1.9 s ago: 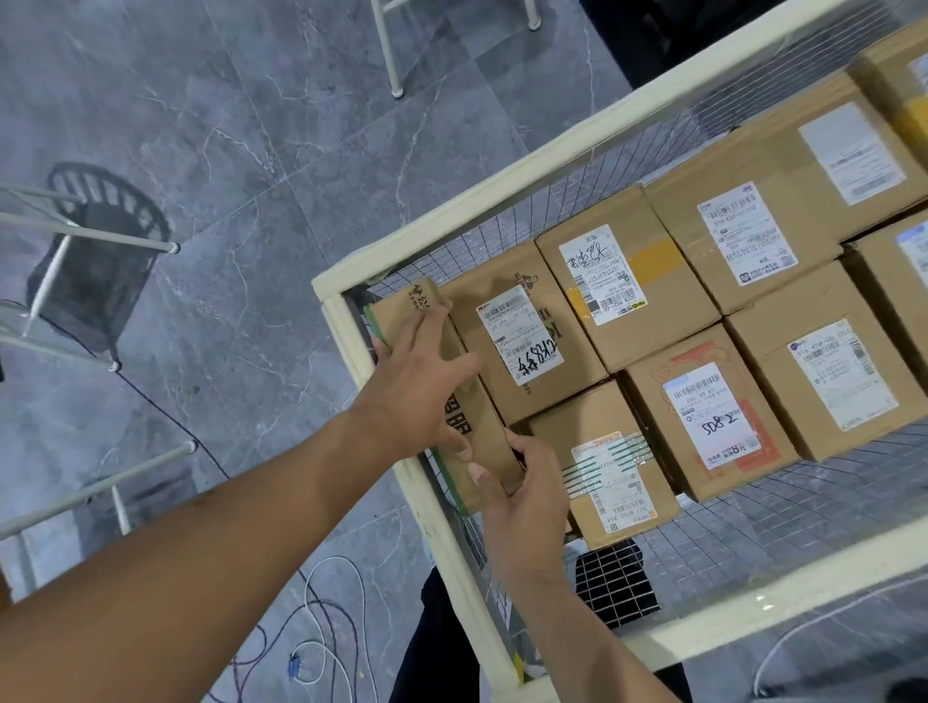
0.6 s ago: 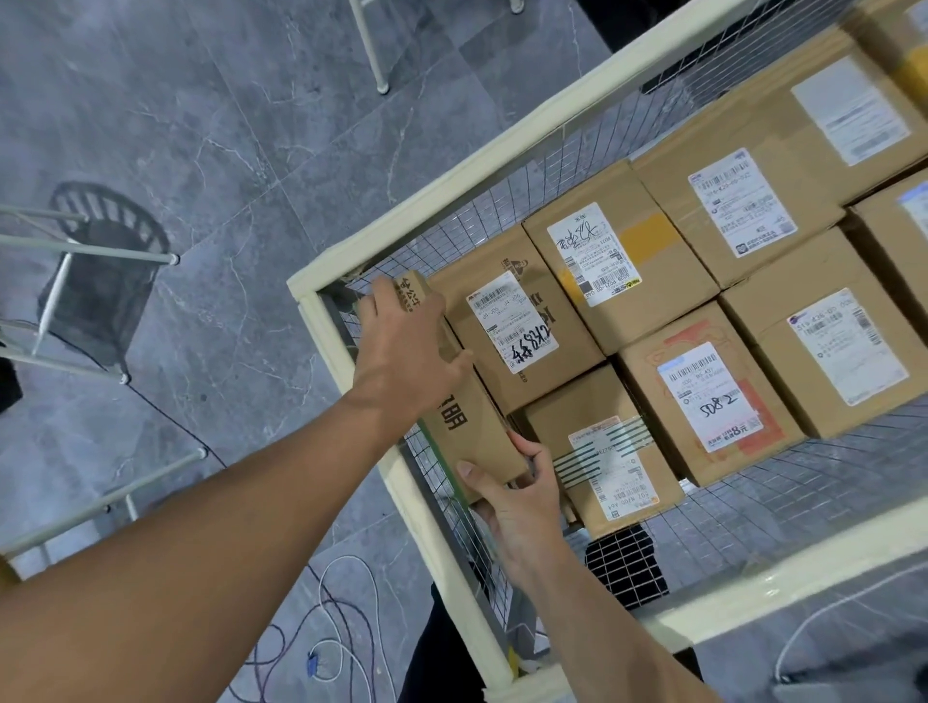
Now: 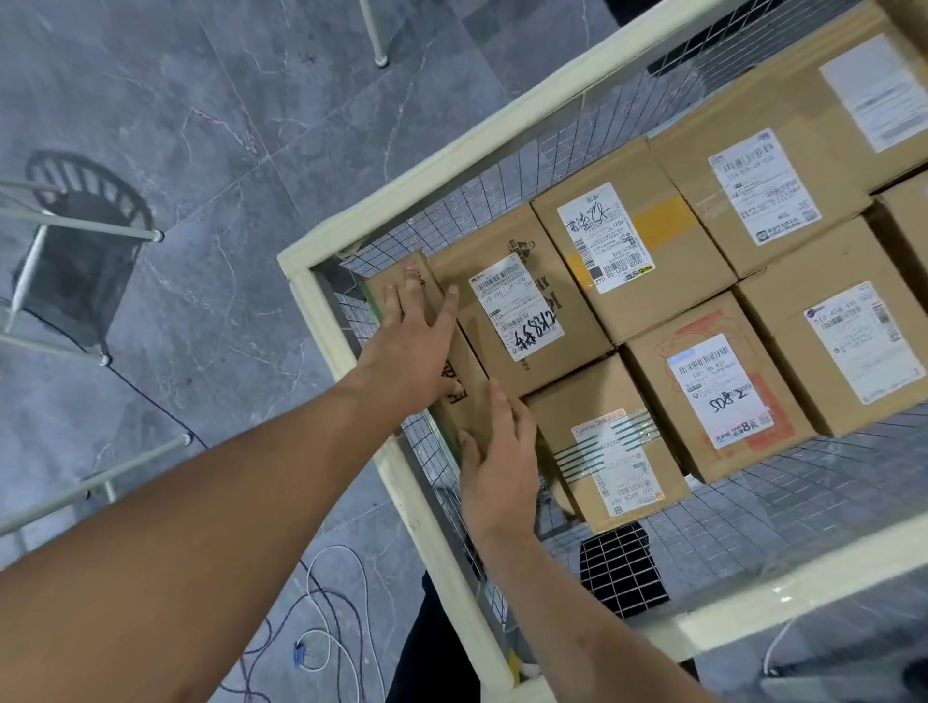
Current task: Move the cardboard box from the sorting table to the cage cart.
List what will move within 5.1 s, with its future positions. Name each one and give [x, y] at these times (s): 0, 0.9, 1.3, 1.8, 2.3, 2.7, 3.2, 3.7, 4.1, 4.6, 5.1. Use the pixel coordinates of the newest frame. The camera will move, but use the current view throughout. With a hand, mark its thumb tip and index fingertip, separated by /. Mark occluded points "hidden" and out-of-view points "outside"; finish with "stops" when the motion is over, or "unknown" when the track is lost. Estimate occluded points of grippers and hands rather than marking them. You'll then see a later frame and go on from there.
long narrow box with green edge and Chinese print: [435, 370] [440, 372] [441, 374] [472, 404] stops
left hand: [459, 384]/[450, 278] [441, 383]/[450, 298] [447, 366]/[451, 292] [469, 363]/[471, 323] [471, 532]/[523, 403] unknown
right hand: [468, 432]/[494, 380] [487, 455]/[476, 379] [485, 463]/[475, 388] [477, 421]/[496, 374] [494, 575]/[585, 480] unknown

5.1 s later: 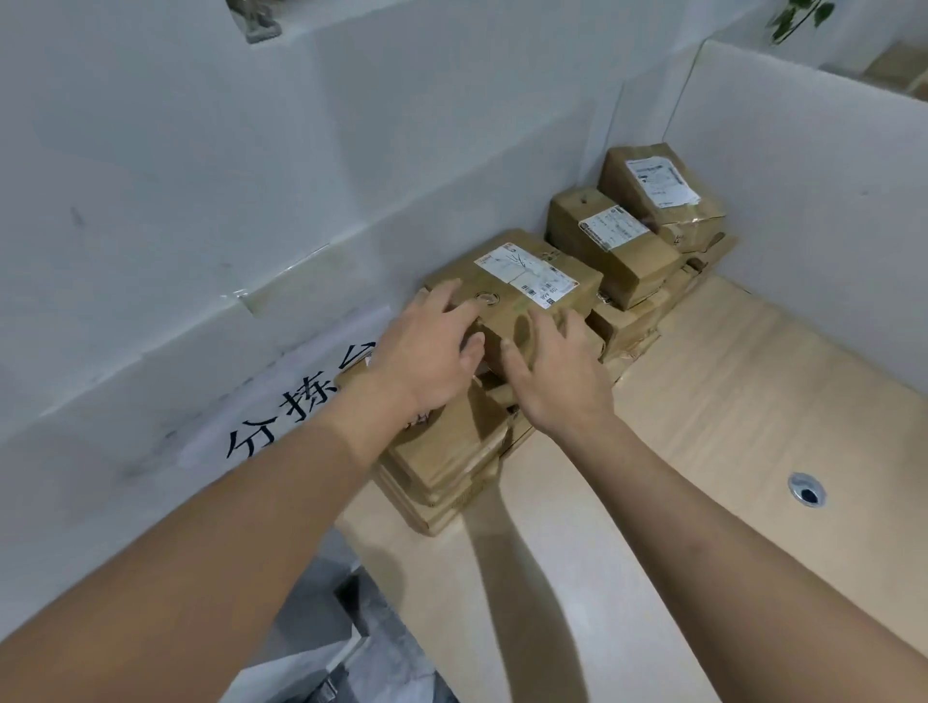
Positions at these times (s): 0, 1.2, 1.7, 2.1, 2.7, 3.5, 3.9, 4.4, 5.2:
wide taped box with scribbled label: [515, 290] [542, 300] [524, 375] [408, 583] outside hidden hidden hidden hidden
left hand: [475, 334]/[479, 305] [516, 311]/[527, 287] [516, 419]/[513, 364] outside/[387, 610] outside unknown
right hand: [504, 338]/[530, 313] [555, 318]/[565, 295] [565, 420]/[557, 370] [476, 677]/[452, 583] outside unknown

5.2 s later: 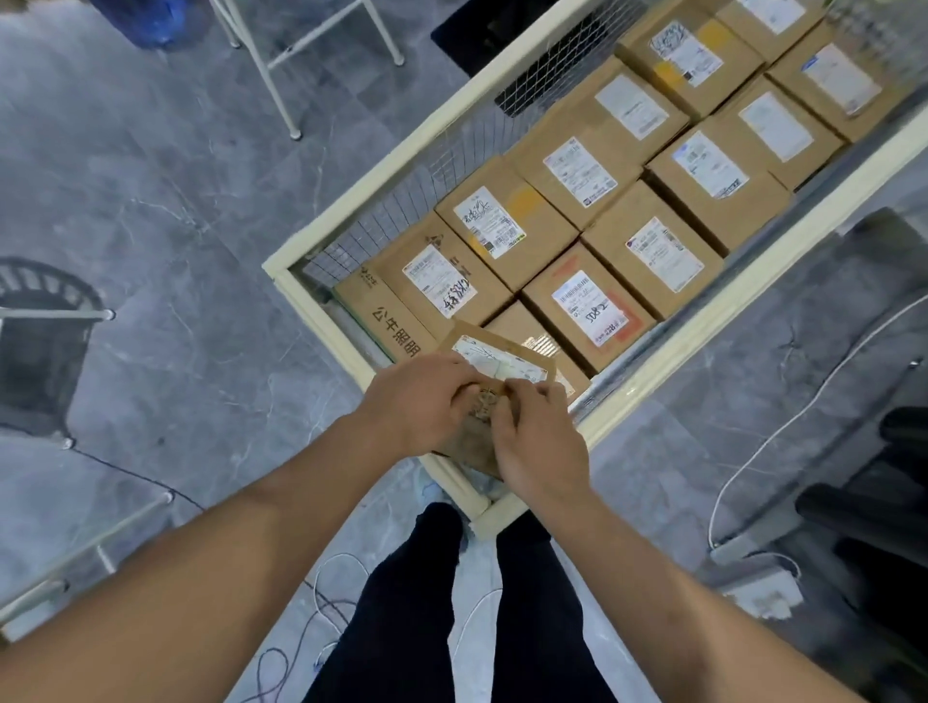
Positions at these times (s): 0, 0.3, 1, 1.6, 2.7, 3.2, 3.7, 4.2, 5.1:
wide taped box with scribbled label: [486, 391] [471, 418] [476, 430] [473, 428] [469, 416] [468, 410] [468, 410] [468, 410] hidden
left hand: [472, 385]/[482, 391] [470, 377]/[458, 392] [466, 405]/[478, 392] [466, 390]/[478, 389] [474, 385]/[485, 372] [471, 368]/[484, 353] [470, 366]/[493, 336] [623, 551]/[659, 467] unknown
right hand: [504, 395]/[504, 388] [485, 392]/[492, 413] [486, 383]/[489, 420] [498, 419]/[494, 425] [482, 413]/[494, 405] [482, 379]/[498, 375] [484, 388]/[514, 371] [681, 605]/[695, 543] unknown

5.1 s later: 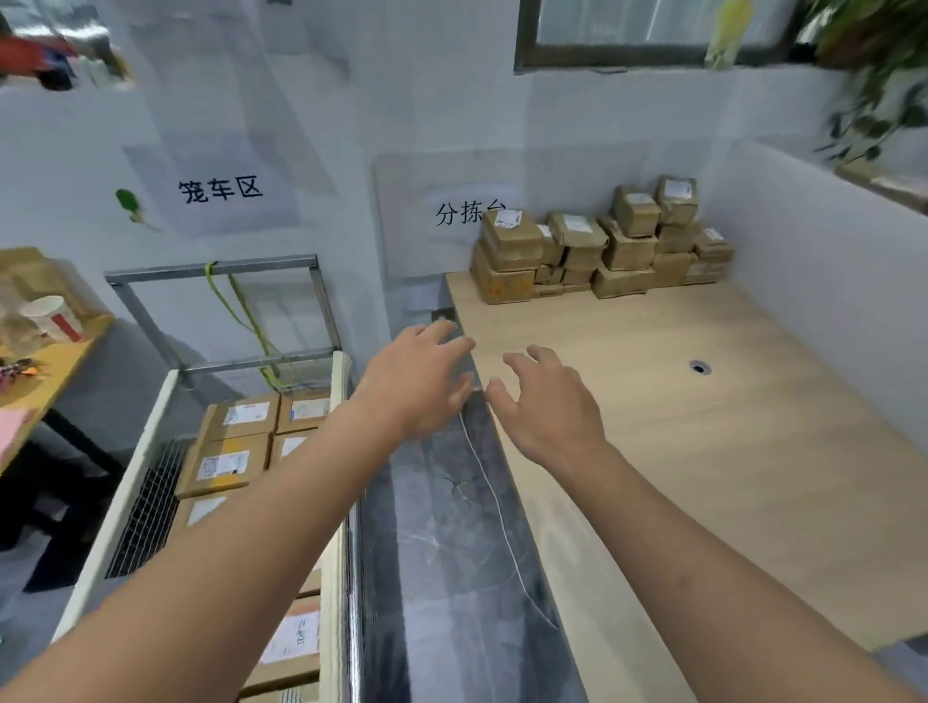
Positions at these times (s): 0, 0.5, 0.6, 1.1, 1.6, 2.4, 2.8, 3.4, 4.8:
cardboard box with bold handwritten Chinese label: [512, 238] [512, 238] [512, 238] [512, 238] [512, 238] [505, 235] [505, 232] [482, 211] [266, 290]
cardboard box with label marked 7786: [579, 238] [579, 238] [579, 238] [579, 238] [579, 238] [569, 235] [565, 231] [548, 208] [332, 246]
left hand: [472, 371]/[470, 336] [510, 272]/[508, 258] [515, 262]/[513, 252] [510, 217]/[509, 214] [530, 215]/[525, 214] [540, 234]/[517, 213] [536, 228]/[516, 214] [507, 207]/[496, 184] [316, 268]/[265, 248]
right hand: [496, 377]/[506, 360] [527, 286]/[533, 281] [531, 274]/[536, 270] [525, 222]/[531, 227] [550, 210]/[556, 216] [545, 231]/[576, 228] [541, 228]/[569, 219] [516, 208]/[548, 197] [313, 272]/[336, 239]

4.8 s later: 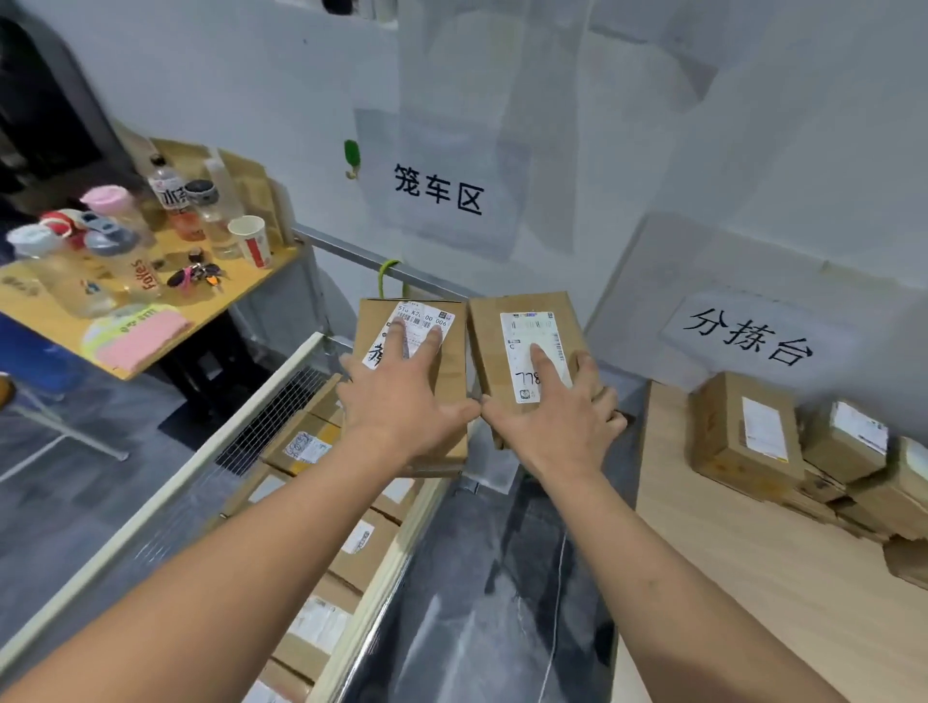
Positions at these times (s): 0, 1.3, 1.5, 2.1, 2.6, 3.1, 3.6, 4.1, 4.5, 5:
cardboard box with bold handwritten Chinese label: [410, 377] [293, 438] [297, 453] [306, 441] [309, 439] [323, 450] stops
cardboard box with label marked 7786: [529, 359] [349, 376] [345, 392] stops
left hand: [484, 398]/[437, 325] [336, 393]/[290, 384] [335, 408]/[292, 405] [340, 410]/[302, 405] [337, 410]/[301, 406] [324, 416]/[303, 410] [316, 408]/[302, 392] [309, 378]/[306, 348] [412, 348]/[417, 310] [663, 387]/[669, 349]
right hand: [479, 397]/[540, 347] [334, 397]/[349, 369] [333, 417]/[345, 388] [345, 421]/[344, 393] [346, 413]/[340, 394] [330, 398]/[328, 390] [326, 387]/[328, 374] [338, 364]/[348, 346] [446, 334]/[461, 312] [711, 397]/[719, 372]

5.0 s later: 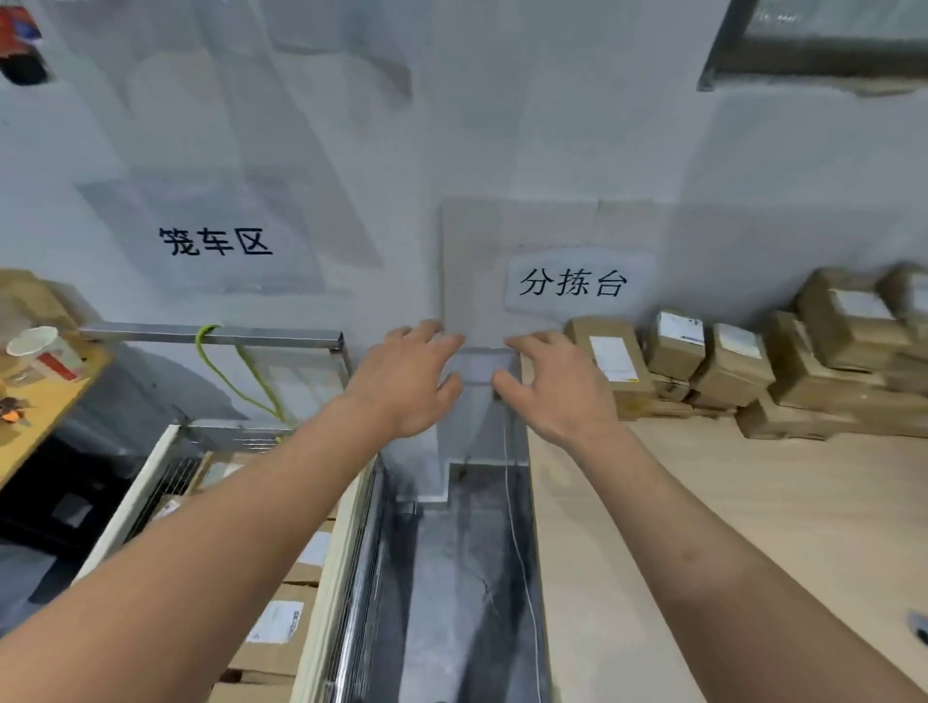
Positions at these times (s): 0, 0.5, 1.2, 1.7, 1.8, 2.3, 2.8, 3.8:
small box with white barcode label: [674, 344] [674, 344] [674, 344] [674, 344] [671, 345] [674, 331] [624, 294] [378, 379]
small box with pale greenish label: [734, 362] [734, 362] [734, 362] [746, 363] [747, 367] [751, 358] [708, 316] [467, 365]
left hand: [457, 371]/[459, 332] [590, 333]/[591, 317] [644, 342]/[642, 333] [716, 341]/[708, 330] [707, 343]/[701, 332] [703, 331]/[716, 298] [649, 304]/[670, 261] [409, 398]/[402, 336]
right hand: [497, 366]/[506, 337] [623, 337]/[637, 324] [688, 337]/[704, 329] [715, 350]/[756, 363] [713, 359]/[759, 365] [720, 347]/[761, 330] [662, 308]/[710, 285] [430, 395]/[451, 332]

